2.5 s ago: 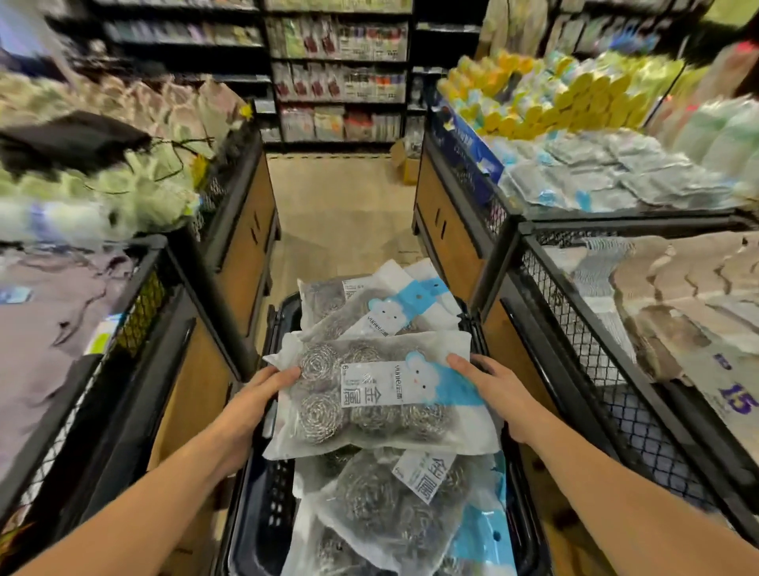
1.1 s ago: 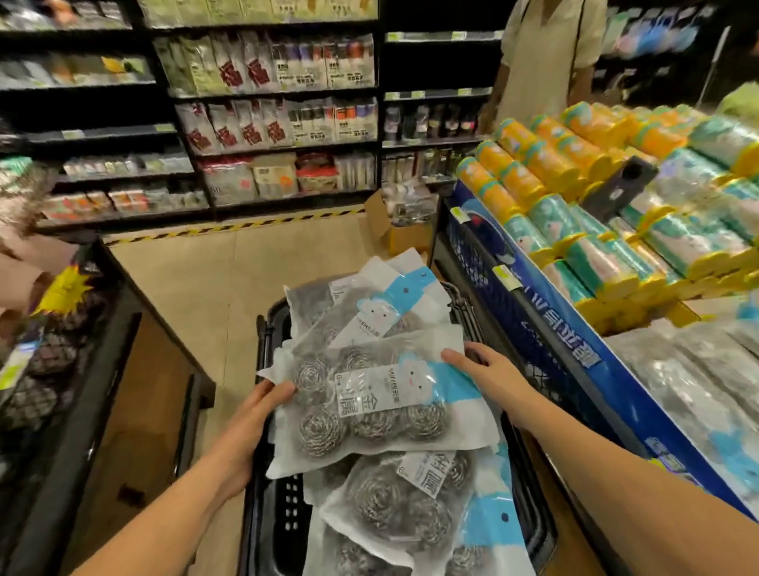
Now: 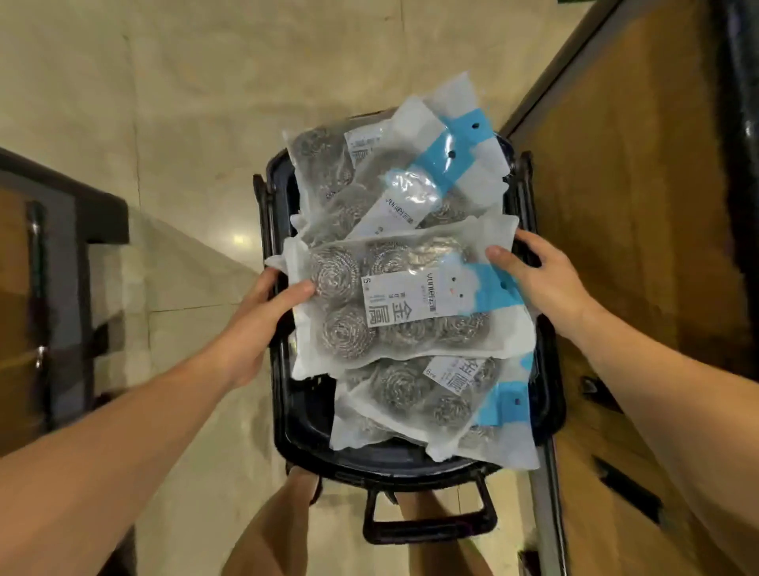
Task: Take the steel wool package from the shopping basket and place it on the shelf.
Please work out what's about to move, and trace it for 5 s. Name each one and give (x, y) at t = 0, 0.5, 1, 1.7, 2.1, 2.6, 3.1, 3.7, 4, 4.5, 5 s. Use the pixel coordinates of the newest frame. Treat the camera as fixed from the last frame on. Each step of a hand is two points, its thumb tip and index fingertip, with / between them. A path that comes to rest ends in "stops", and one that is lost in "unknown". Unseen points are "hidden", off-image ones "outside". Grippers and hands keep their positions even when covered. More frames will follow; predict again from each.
black shopping basket: (397, 344) (404, 331) (378, 330) stops
steel wool package: (403, 295) (412, 286) (420, 287) (439, 291) (351, 271) hidden hidden hidden hidden hidden hidden
steel wool package: (421, 398) (433, 362) (432, 369) (443, 364) (478, 339) hidden hidden hidden hidden hidden hidden
steel wool package: (397, 196) (402, 194) (450, 158) (450, 158) (450, 158) hidden hidden hidden hidden hidden hidden
steel wool package: (350, 152) (357, 158) (380, 140) stops
left hand: (310, 287)/(309, 271) (334, 287)/(326, 266) (353, 265)/(310, 196) (415, 308)/(397, 268) (360, 291)/(347, 241) unknown
right hand: (483, 247)/(502, 229) (478, 238)/(493, 223) (547, 213)/(573, 209) (450, 356)/(489, 347) (453, 364)/(483, 358) unknown

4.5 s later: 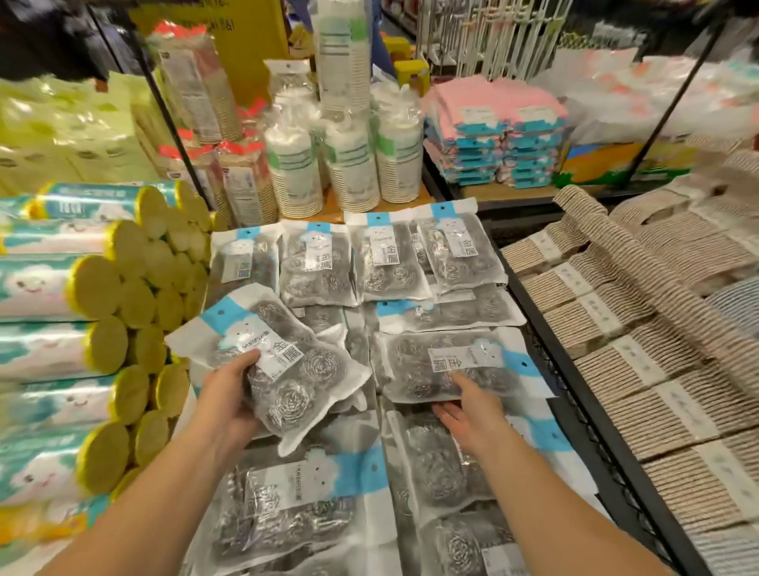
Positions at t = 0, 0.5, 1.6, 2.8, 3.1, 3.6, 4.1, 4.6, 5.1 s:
steel wool package: (270, 362) (251, 354) (278, 335) stops
steel wool package: (460, 366) (453, 382) stops
steel wool package: hidden hidden hidden outside outside outside hidden outside (282, 327)
steel wool package: hidden hidden hidden outside outside outside outside outside (473, 304)
left hand: (267, 353)/(273, 348) (245, 356)/(255, 344) (154, 462)/(147, 483) outside outside outside unknown
right hand: (445, 377)/(450, 382) (447, 388)/(441, 408) (286, 378)/(296, 369) outside outside outside outside outside (478, 278)/(491, 277)

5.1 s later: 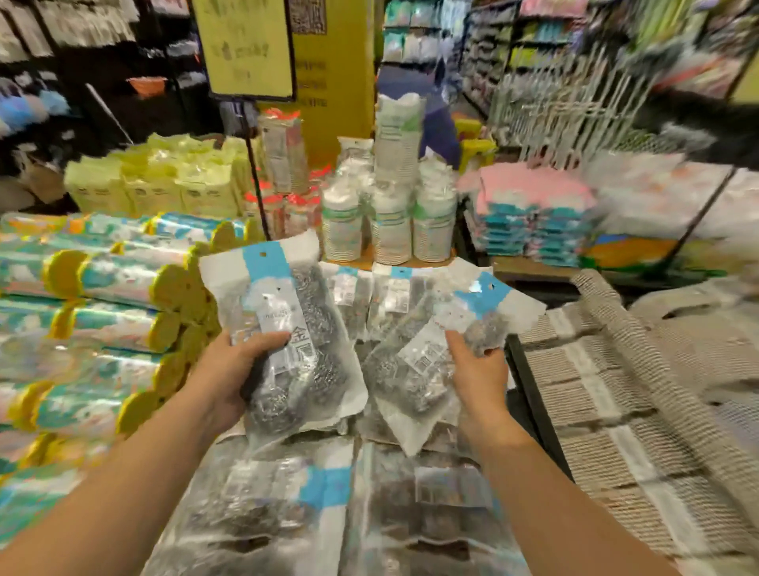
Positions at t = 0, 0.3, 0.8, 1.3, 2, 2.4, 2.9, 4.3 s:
steel wool package: (288, 338) (316, 350) (254, 384) (256, 456) (290, 434) stops
steel wool package: (441, 350) (455, 377) stops
left hand: (299, 336)/(287, 324) (322, 350)/(322, 335) (257, 374)/(260, 366) (255, 465)/(260, 467) (151, 549)/(150, 572) outside outside outside
right hand: (451, 331)/(468, 333) (457, 372)/(457, 377) (432, 380)/(426, 403) (354, 437)/(355, 454) (254, 486)/(254, 493) outside outside outside

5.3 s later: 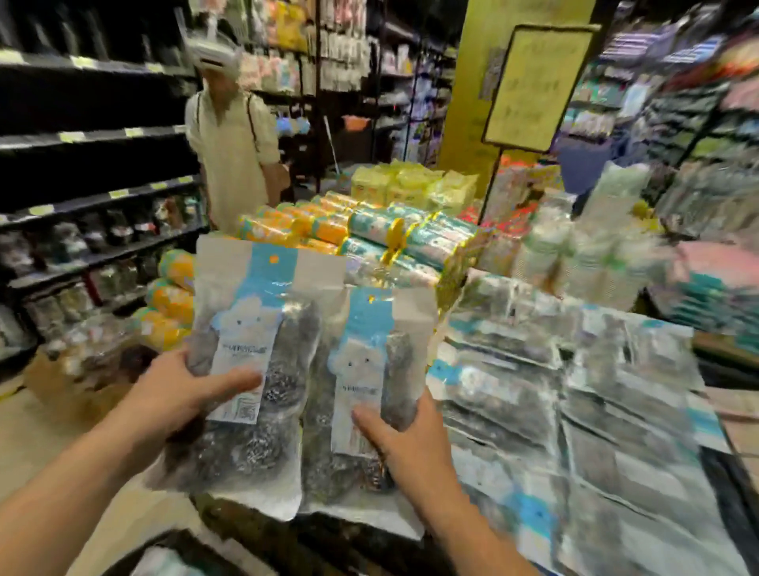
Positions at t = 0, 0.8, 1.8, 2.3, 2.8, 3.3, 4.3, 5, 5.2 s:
steel wool package: (249, 374) (513, 438) (507, 415) stops
steel wool package: (368, 404) (669, 503) (617, 488) stops
steel wool package: outside outside outside outside outside outside (76, 481) (547, 436) (542, 452)
steel wool package: outside outside outside outside outside outside (216, 468) (725, 501) (724, 538)
left hand: (266, 382)/(252, 358) (511, 445)/(485, 433) (460, 421)/(412, 400) (258, 466)/(226, 455) outside outside (78, 504)/(47, 465) (564, 444)/(526, 421) (549, 458)/(522, 426)
right hand: (353, 409)/(380, 376) (669, 487)/(686, 493) (624, 450)/(668, 447) (387, 433)/(397, 407) outside outside (179, 478)/(225, 449) outside (753, 521)/(751, 534)

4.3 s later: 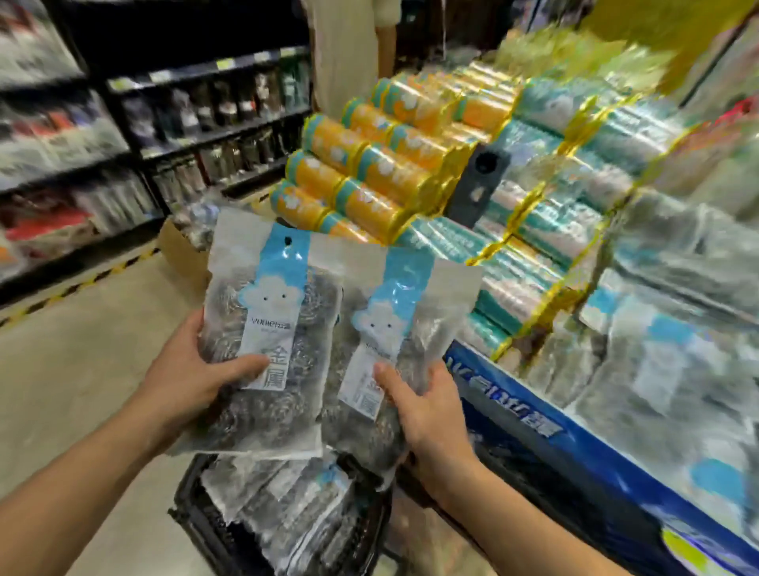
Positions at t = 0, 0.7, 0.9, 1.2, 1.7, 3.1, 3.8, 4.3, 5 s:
steel wool package: (267, 338) (745, 395) (719, 411) (706, 408) (695, 393) stops
steel wool package: (389, 354) outside outside outside outside stops
steel wool package: (257, 438) (257, 438) (257, 438) (257, 438) (257, 438) (257, 438) (260, 446) (262, 448) (205, 435)
steel wool package: hidden hidden hidden hidden hidden hidden (332, 530) (326, 531) (291, 473)
left hand: (269, 360)/(240, 317) outside outside/(740, 383) outside/(720, 358) (740, 398)/(673, 330) (293, 450)/(255, 434) (255, 454)/(239, 444) (258, 457)/(240, 436) (214, 440)/(209, 427)
right hand: (373, 358)/(397, 337) outside outside outside outside (360, 452)/(373, 417) (340, 526)/(346, 534) (328, 514)/(338, 535) (274, 478)/(306, 461)

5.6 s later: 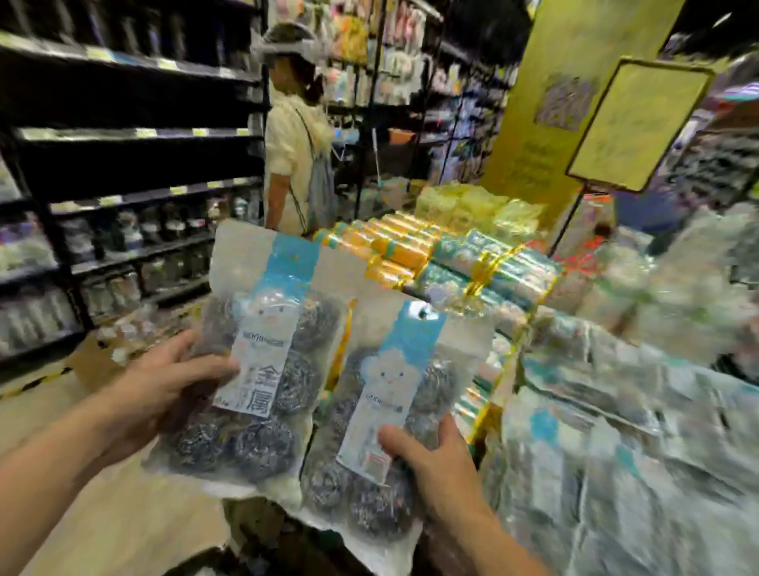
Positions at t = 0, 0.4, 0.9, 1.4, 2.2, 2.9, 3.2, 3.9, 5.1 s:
steel wool package: (261, 362) (569, 349) (601, 384) (568, 403) (579, 385) stops
steel wool package: (391, 422) (748, 412) outside (756, 466) outside hidden hidden hidden hidden
steel wool package: outside outside outside outside outside outside outside outside (332, 375)
steel wool package: outside outside outside outside outside outside outside outside (467, 415)
left hand: (231, 373)/(239, 343) (606, 347)/(555, 318) (614, 373)/(615, 371) (587, 387)/(557, 372) (472, 388)/(429, 370) outside outside outside (338, 372)/(311, 349)
right hand: (381, 439)/(406, 409) (748, 403)/(753, 396) outside outside (565, 388)/(575, 376) outside outside outside (481, 413)/(493, 404)

